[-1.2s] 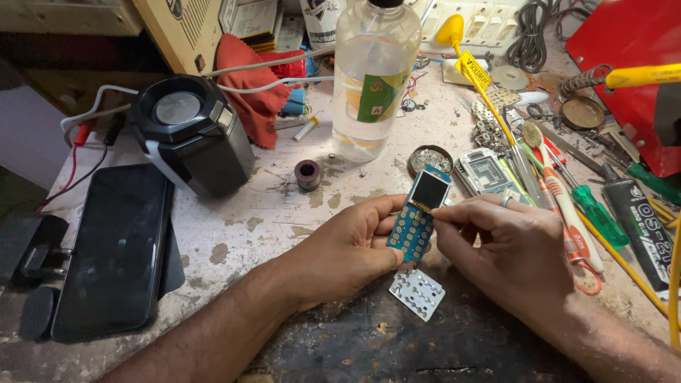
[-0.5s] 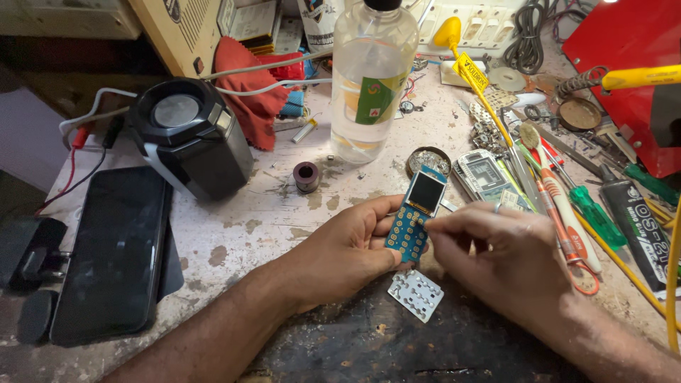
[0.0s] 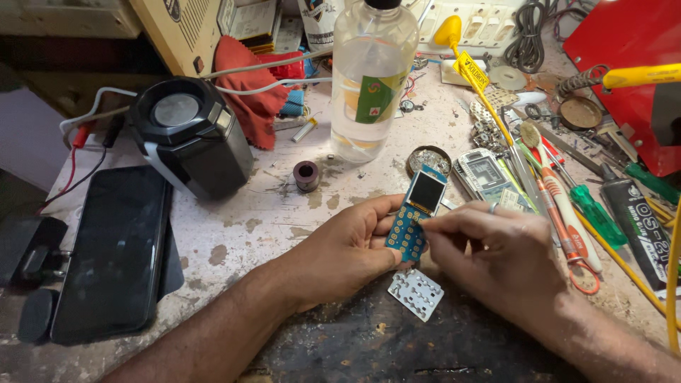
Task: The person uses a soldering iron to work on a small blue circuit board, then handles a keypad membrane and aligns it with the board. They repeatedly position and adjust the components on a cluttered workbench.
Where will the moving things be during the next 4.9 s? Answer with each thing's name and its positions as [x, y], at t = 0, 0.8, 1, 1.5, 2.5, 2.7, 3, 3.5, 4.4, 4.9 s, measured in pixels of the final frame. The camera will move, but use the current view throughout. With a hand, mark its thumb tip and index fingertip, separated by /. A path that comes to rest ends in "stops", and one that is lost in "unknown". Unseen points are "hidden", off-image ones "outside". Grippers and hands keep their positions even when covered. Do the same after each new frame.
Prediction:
left hand: [413, 256]/[434, 211] [409, 254]/[427, 206] [408, 253]/[426, 206] [408, 250]/[428, 205] [400, 251]/[422, 196] [399, 251]/[420, 195] [402, 253]/[425, 195] [405, 259]/[425, 195] [404, 259]/[419, 193] [403, 263]/[417, 192]
right hand: [432, 234]/[430, 222] [442, 234]/[439, 223] [439, 236]/[437, 224] [443, 237]/[440, 228] [434, 252]/[431, 242] [435, 251]/[432, 241] [432, 243]/[430, 233] [431, 241]/[427, 231] [429, 244]/[427, 234] [422, 253]/[418, 242]

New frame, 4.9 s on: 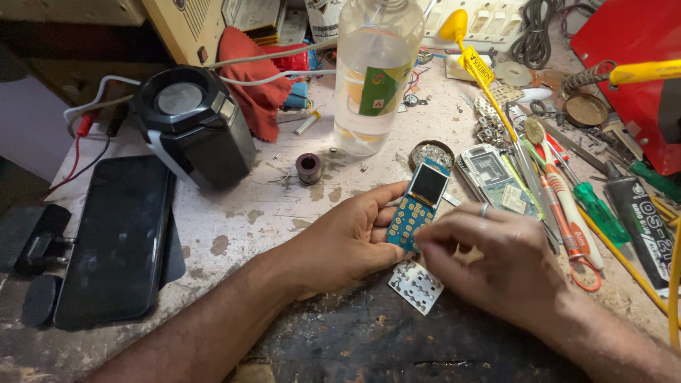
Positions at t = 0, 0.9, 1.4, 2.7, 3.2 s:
blue phone circuit board with screen: [418, 207] [419, 210] [418, 207] [422, 213] [409, 182]
left hand: [404, 256]/[420, 185] [404, 260]/[419, 189] [406, 254]/[430, 189] [407, 267]/[441, 211] [400, 234]/[412, 170]
right hand: [424, 246]/[419, 235] [424, 249]/[422, 237] [410, 251]/[409, 236] [425, 224]/[423, 210] [449, 227]/[454, 214]

